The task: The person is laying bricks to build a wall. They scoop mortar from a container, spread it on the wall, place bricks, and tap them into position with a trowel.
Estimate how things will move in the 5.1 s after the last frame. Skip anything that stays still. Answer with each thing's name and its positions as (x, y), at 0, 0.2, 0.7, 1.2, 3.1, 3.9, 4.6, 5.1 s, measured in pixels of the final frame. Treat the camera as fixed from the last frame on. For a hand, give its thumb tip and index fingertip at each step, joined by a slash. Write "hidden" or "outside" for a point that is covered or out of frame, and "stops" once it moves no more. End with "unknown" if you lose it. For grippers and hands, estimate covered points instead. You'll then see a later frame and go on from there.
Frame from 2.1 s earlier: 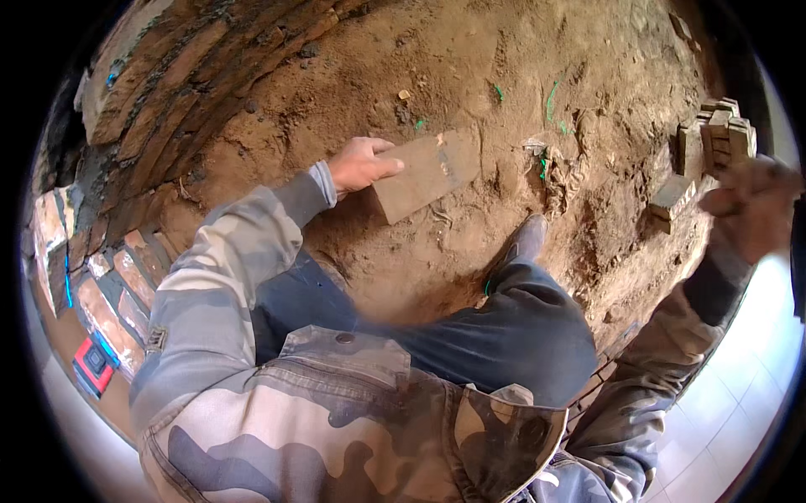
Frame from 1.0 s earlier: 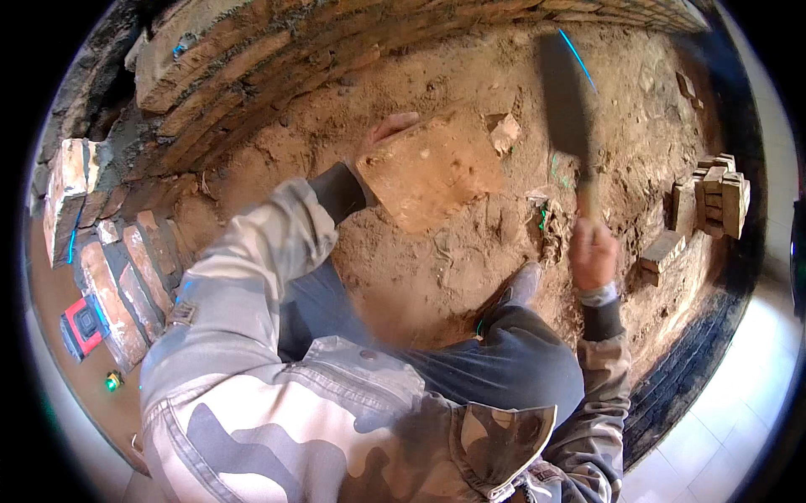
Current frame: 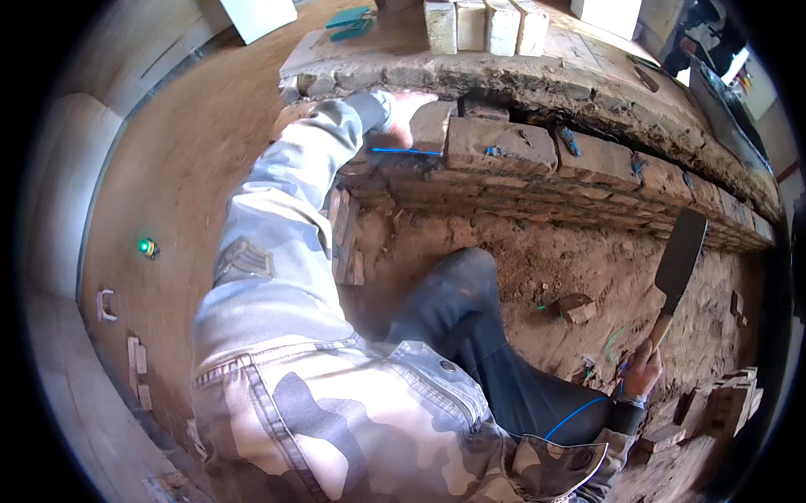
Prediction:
brown clay brick: (422, 127) (417, 136) (422, 137) (414, 137) (424, 139) (421, 146) (419, 142) (420, 139)
wooden-handled brick trowel: (675, 277) (691, 286) (670, 212) (502, 232) (472, 132) (464, 145) (412, 204) (485, 216)
left hand: (405, 144)/(434, 96) (403, 152)/(429, 106) (402, 153)/(423, 113) (400, 147)/(418, 113) (423, 145)/(430, 113) (422, 145)/(402, 122) (420, 147)/(407, 116) (418, 147)/(406, 115)
right hand: (650, 340)/(639, 353) (658, 347)/(646, 358) (650, 292)/(641, 297) (561, 267)/(577, 256) (505, 195)/(490, 221) (506, 212)/(516, 207) (439, 255)/(452, 255) (502, 273)/(514, 274)

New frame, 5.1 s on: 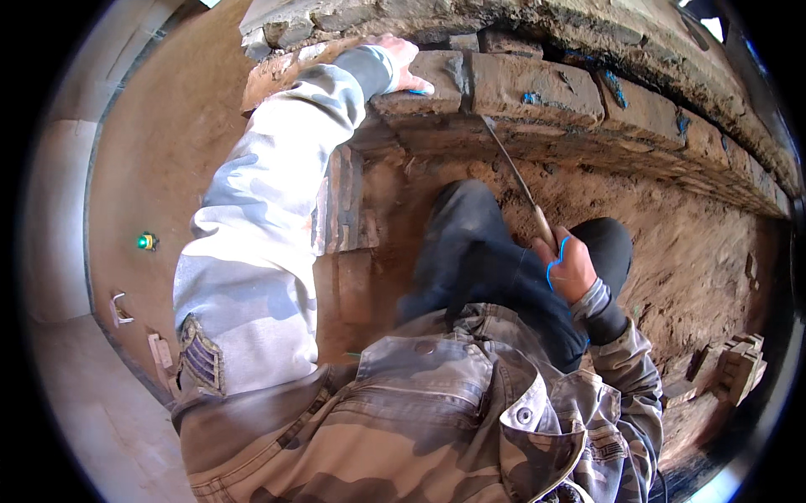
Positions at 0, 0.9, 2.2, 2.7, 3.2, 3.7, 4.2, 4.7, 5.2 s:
wooden-handled brick trowel: (516, 176) (520, 159) (660, 156) (621, 121) (610, 133) (601, 129) (605, 127) (694, 150) (678, 157)
left hand: (427, 91)/(406, 53) (429, 90)/(404, 59) (448, 271)/(444, 241) (449, 269)/(445, 239) stops
right hand: (538, 245)/(550, 245) (570, 198)/(582, 197) (663, 202)/(652, 201) (644, 185)/(644, 192) (616, 199)/(623, 171) (596, 192)/(606, 166) (608, 193)/(610, 163) (682, 196)/(692, 178) (671, 200)/(679, 183)

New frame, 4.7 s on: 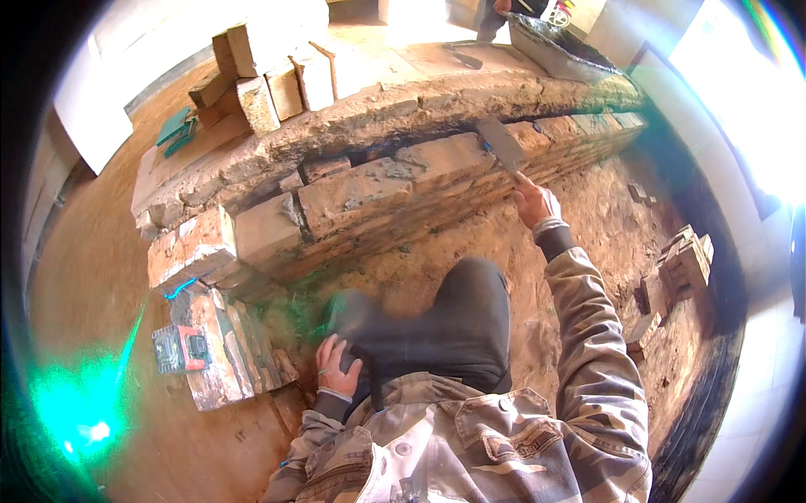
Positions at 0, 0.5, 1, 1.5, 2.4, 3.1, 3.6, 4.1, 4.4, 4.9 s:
wooden-handled brick trowel: (506, 153) (495, 169) (437, 189) (336, 219) (497, 234) (495, 238) (494, 237) (497, 237) stops
red and black laser level: (181, 348) (181, 348) (181, 348) (181, 348) (181, 348) (174, 347) (175, 216) (181, 218) stops
right hand: (516, 195)/(518, 175) (508, 205)/(508, 187) (463, 238)/(462, 214) (388, 260)/(372, 239) (490, 272)/(487, 266) (490, 274)/(487, 268) (491, 274)/(488, 270) stops

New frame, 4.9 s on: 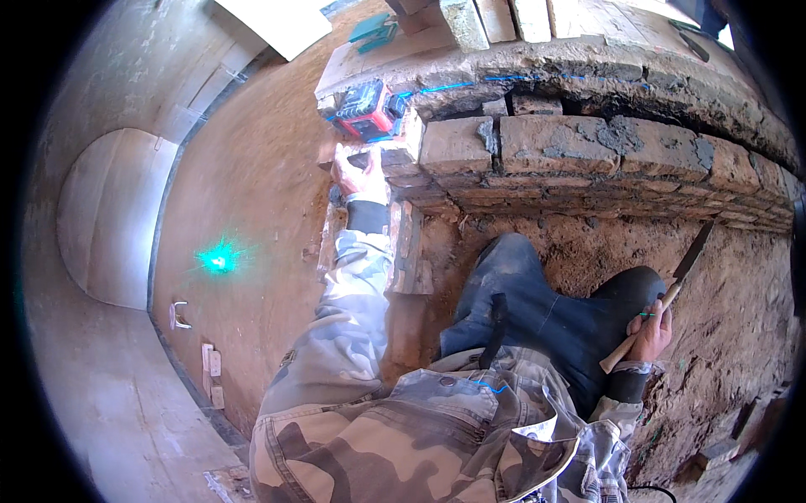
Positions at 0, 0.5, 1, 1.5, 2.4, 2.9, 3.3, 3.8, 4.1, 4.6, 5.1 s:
wooden-handled brick trowel: (685, 267) (681, 265) (682, 270) (683, 276) (685, 277) (685, 278) (686, 280) (687, 286) (689, 297) (689, 359) (686, 441)
left hand: (370, 149)/(336, 146) (336, 104)/(314, 115) (409, 196)/(416, 196) (510, 283)/(502, 268) (513, 282)/(504, 269) (513, 283)/(504, 269) (510, 281)/(502, 268) (507, 282)/(499, 268) (504, 287)/(500, 260) (514, 328)/(521, 291) (649, 259)/(626, 248)
right hand: (661, 301)/(660, 294) (661, 300)/(657, 297) (660, 302)/(656, 305) (658, 302)/(653, 305) (660, 301)/(654, 303) (659, 302)/(655, 305) (659, 303)/(654, 309) (657, 308)/(653, 305) (652, 322)/(647, 325) (654, 382)/(655, 379) (662, 451)/(655, 456)

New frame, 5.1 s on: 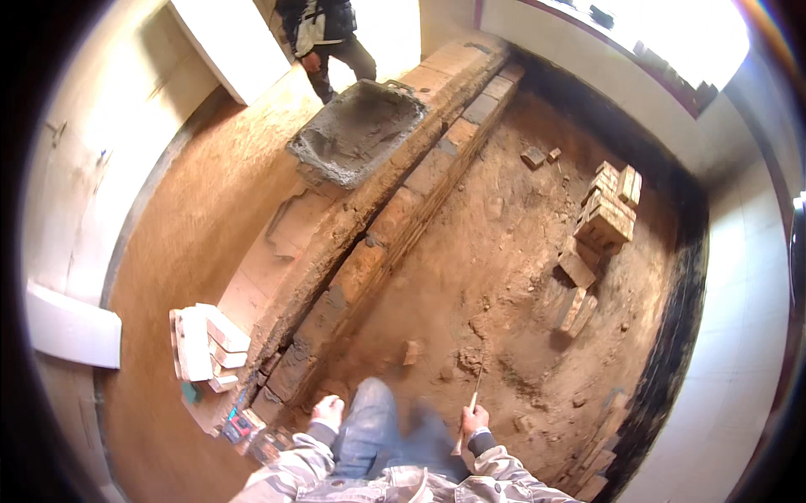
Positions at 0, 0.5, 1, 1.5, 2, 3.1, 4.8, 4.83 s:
wooden-handled brick trowel: (476, 390) (487, 202) (430, 99) (344, 108) (326, 173) (413, 109) (360, 170) (359, 169)
left hand: (341, 405)/(336, 401) (369, 366)/(369, 370) (383, 342)/(392, 346) (512, 331)/(521, 336) (521, 303)/(526, 311) (427, 356)/(437, 358) (403, 358)/(417, 361) (405, 357)/(417, 361)
right hand: (464, 409)/(464, 413) (510, 235)/(516, 244) (447, 121)/(454, 128) (369, 108)/(381, 110) (347, 141)/(348, 135) (416, 89)/(424, 81) (375, 181)/(392, 188) (372, 181)/(389, 189)

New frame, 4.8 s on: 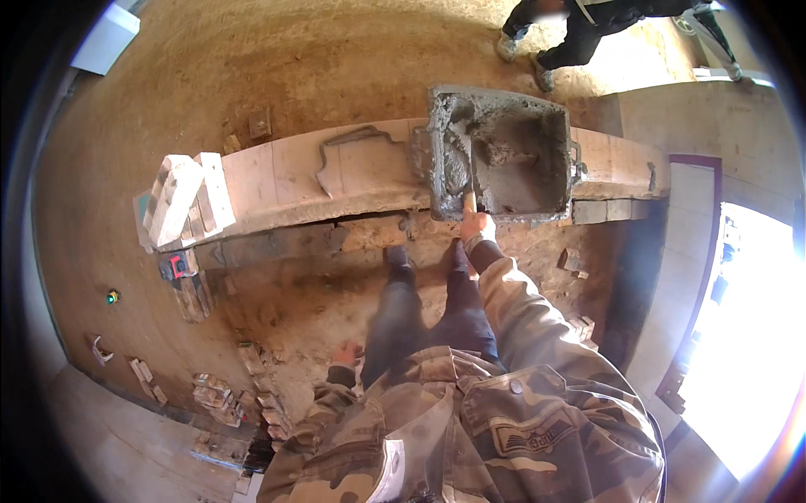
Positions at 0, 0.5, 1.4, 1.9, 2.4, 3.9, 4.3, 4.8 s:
wooden-handled brick trowel: (469, 177) (460, 151) (570, 204) (629, 285) (552, 276) (416, 324) (532, 342) (573, 323)
left hand: (351, 339)/(355, 343) (342, 338)/(345, 343) (394, 351)/(389, 344) (453, 347)/(449, 346) (424, 365)/(417, 363) (284, 358)/(284, 358) (417, 348)/(408, 338) (536, 299)/(530, 284)
right hand: (466, 206)/(469, 222) (458, 184)/(451, 203) (569, 258)/(560, 264) (629, 310)/(619, 325) (561, 309)/(557, 321) (442, 362)/(444, 363) (529, 371)/(520, 381) (559, 350)/(548, 356)

